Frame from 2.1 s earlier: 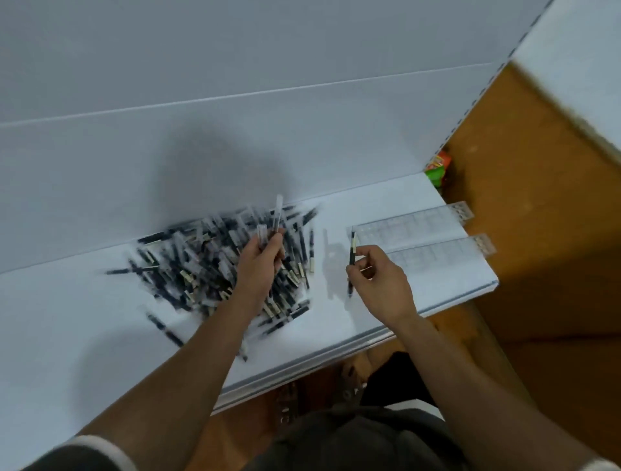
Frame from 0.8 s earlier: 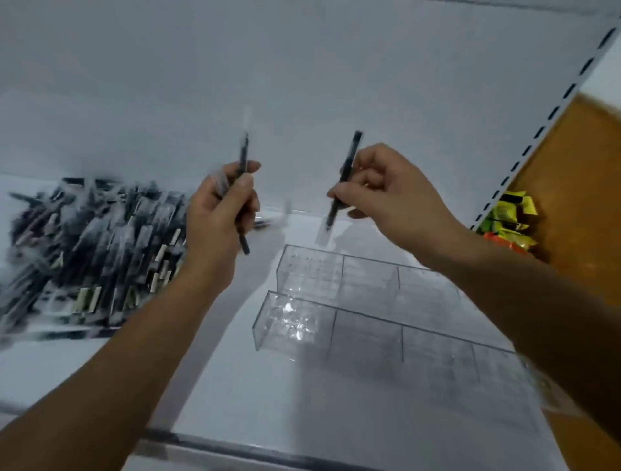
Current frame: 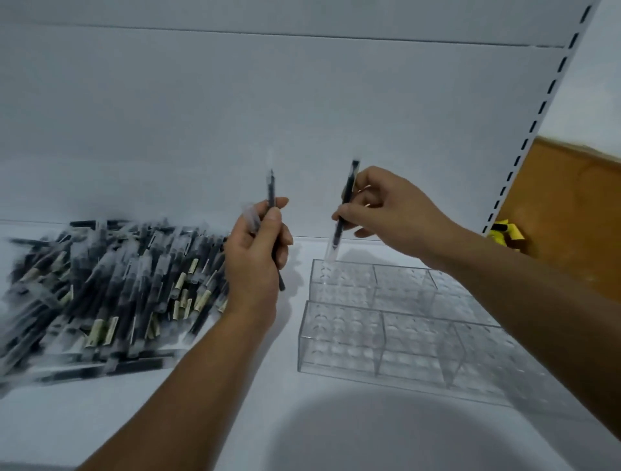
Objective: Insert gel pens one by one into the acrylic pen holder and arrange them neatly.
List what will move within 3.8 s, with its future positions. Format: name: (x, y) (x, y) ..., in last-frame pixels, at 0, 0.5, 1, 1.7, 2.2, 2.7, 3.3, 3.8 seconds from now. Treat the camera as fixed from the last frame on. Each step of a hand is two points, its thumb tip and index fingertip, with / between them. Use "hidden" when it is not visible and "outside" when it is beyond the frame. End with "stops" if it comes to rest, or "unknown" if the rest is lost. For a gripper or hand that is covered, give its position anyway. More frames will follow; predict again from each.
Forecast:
black gel pen: (344, 207) (357, 221) (346, 216) (328, 249) (307, 230) stops
black gel pen: (274, 223) (287, 202) (272, 190) (285, 196) (283, 197) (299, 203) (336, 208) (322, 232)
black gel pen: (253, 221) (264, 219) (244, 210) (256, 214) (254, 214) (267, 219) (257, 219) (271, 218)
clear acrylic pen holder: (417, 293) (417, 293) (417, 293) (417, 293) (413, 284) (396, 268) stops
left hand: (272, 211)/(285, 201) (286, 210)/(298, 204) (270, 201)/(282, 192) (280, 206)/(294, 199) (278, 208)/(291, 202) (292, 213)/(304, 216) (277, 207)/(291, 209) (286, 216)/(291, 188)
right hand: (339, 209)/(348, 199) (369, 205)/(348, 191) (336, 221)/(327, 236) (316, 255)/(328, 272) (332, 269)/(336, 257) (305, 193)/(305, 201) (334, 180)/(343, 192) (310, 215)/(320, 218)

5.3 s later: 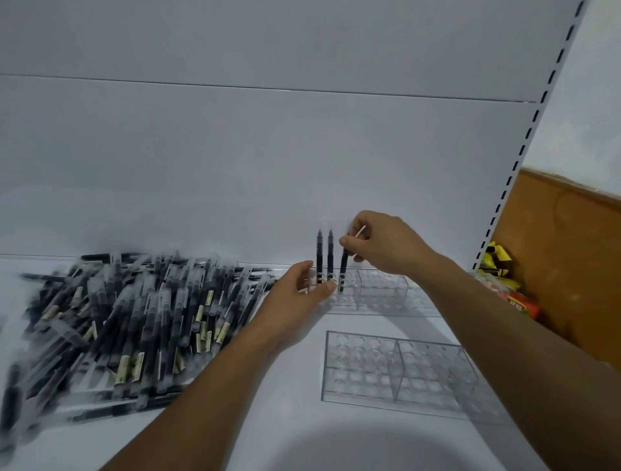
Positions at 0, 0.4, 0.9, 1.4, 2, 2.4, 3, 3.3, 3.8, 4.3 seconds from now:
black gel pen: hidden hidden hidden (189, 277) (120, 317) (122, 313) (217, 241) (352, 226) (359, 229) (352, 258)
black gel pen: hidden outside outside outside outside outside (130, 228) (276, 210) (296, 208) (311, 216)
black gel pen: hidden (17, 408) (17, 408) (17, 408) (17, 408) (11, 404) (169, 273) (282, 260) (299, 248) (311, 254)
left hand: (333, 281)/(314, 261) (252, 241)/(253, 226) outside outside (8, 372)/outside (11, 359)/outside (165, 244)/(161, 229) (280, 233)/(283, 221) (294, 239)/(308, 227) (306, 246)/(318, 234)
right hand: (337, 237)/(348, 241) (274, 266)/(283, 271) (244, 311)/(255, 328) (204, 292)/(209, 282) (143, 327)/(133, 316) (139, 327)/(134, 318) (220, 257)/(221, 244) (347, 225)/(350, 234) (356, 233)/(361, 232) (347, 264)/(355, 262)

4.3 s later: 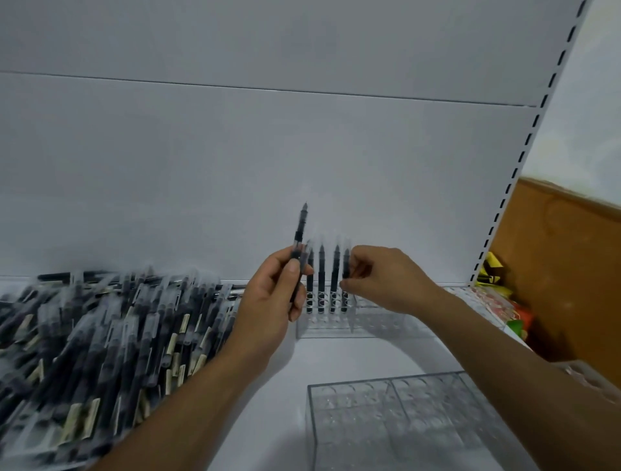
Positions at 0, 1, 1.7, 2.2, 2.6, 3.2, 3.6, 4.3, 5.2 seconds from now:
black gel pen: (300, 233) (380, 240) (363, 270) (356, 275) stops
black gel pen: (300, 272) (321, 248) (330, 258) (331, 261) (342, 266) (385, 246) (368, 275) stops
left hand: (294, 263)/(308, 249) (311, 270)/(316, 255) (313, 285)/(324, 270) (320, 286)/(328, 269) (331, 294)/(337, 273) (327, 312)/(338, 290) (325, 308)/(339, 285) (163, 283)/(171, 260) outside
right hand: (340, 281)/(348, 279) (387, 211)/(388, 220) (358, 252)/(368, 259) (337, 265)/(338, 266) (354, 247)/(355, 253) (385, 226)/(392, 234) (361, 262)/(375, 265) (244, 292)/(262, 293) (162, 339)/(164, 342)

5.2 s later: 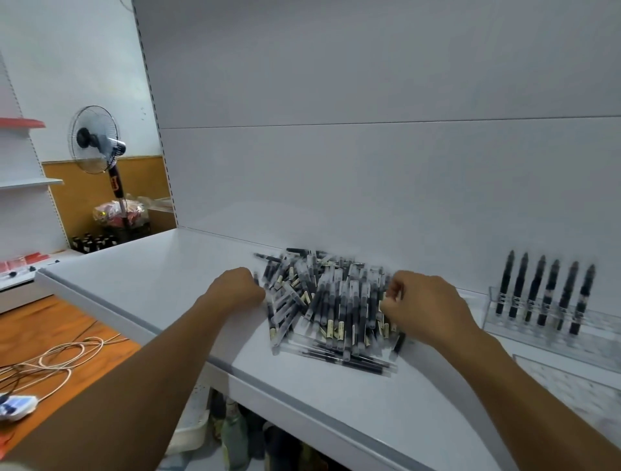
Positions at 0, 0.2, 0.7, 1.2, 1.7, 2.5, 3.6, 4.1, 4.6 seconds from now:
black gel pen: hidden hidden (374, 291) (376, 292) (397, 263) outside (603, 298) (599, 293) (599, 293)
black gel pen: hidden hidden hidden hidden (358, 243) (551, 264) (562, 281) (583, 278) outside
black gel pen: (256, 279) (260, 276) (241, 264) (333, 276) (364, 231) (557, 248) (554, 269) (573, 278) (567, 278)
left hand: (254, 290)/(248, 283) (247, 290)/(246, 294) (234, 280)/(231, 282) (335, 291)/(314, 295) (361, 240)/(357, 254) (548, 266)/(549, 284) (548, 287)/(565, 296) (560, 295)/(579, 298) (554, 295)/(575, 295)
right hand: (387, 295)/(387, 298) (366, 292)/(371, 295) (367, 309)/(371, 287) (371, 307)/(373, 298) (384, 276)/(387, 268) outside (608, 281)/(620, 299) (589, 275)/(592, 285) outside

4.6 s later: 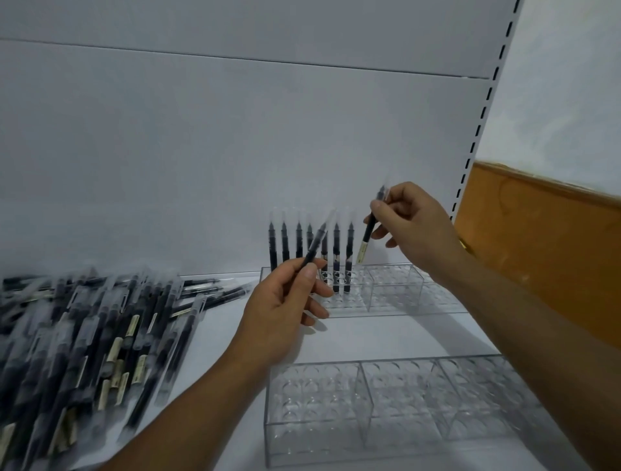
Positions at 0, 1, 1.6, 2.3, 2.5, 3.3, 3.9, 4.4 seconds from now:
black gel pen: (372, 223) (363, 254) (356, 258) stops
black gel pen: (313, 249) (315, 248) (327, 255) (384, 224) (383, 224) (372, 255) (368, 259) (368, 259)
left hand: (310, 267)/(327, 262) (312, 269)/(328, 262) (332, 264)/(343, 251) (335, 312)/(332, 263) (334, 314)/(333, 264) (283, 260)/(285, 236) (194, 333)/(175, 323) (168, 327)/(166, 326)
right hand: (375, 203)/(381, 208) (355, 244)/(370, 246) (338, 248)/(326, 244) (385, 202)/(388, 212) (386, 200)/(391, 211) (363, 253)/(389, 259) (225, 296)/(228, 304) (235, 304)/(229, 309)

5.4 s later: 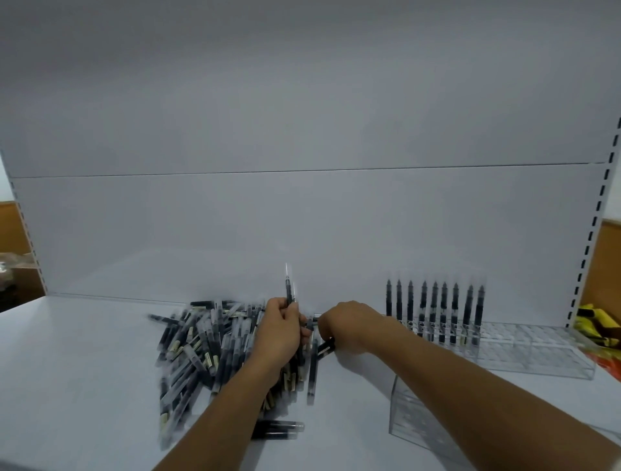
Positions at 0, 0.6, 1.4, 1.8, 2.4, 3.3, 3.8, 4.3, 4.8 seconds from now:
black gel pen: hidden (327, 357) (423, 278) (512, 271) (504, 283) (510, 316) stops
black gel pen: (289, 293) (288, 297) (356, 272) (446, 262) (474, 275) (476, 282) (529, 279) (512, 316) (522, 321)
black gel pen: hidden hidden (360, 284) (438, 281) hidden hidden (466, 284) (468, 289) (477, 293)
left hand: (292, 299)/(298, 300) (294, 301)/(297, 302) (355, 282)/(363, 281) (432, 270)/(443, 274) (460, 287)/(468, 288) (464, 291)/(473, 293) (463, 294)/(472, 293) (467, 299)/(474, 298) (472, 304)/(477, 298)
right hand: (346, 338)/(332, 336) (326, 339)/(322, 349) (409, 282)/(408, 251) (494, 260)/(496, 255) (490, 275)/(497, 273) (468, 283)/(470, 294) (533, 241)/(537, 247) (499, 283)/(508, 288) (476, 284)/(471, 291)

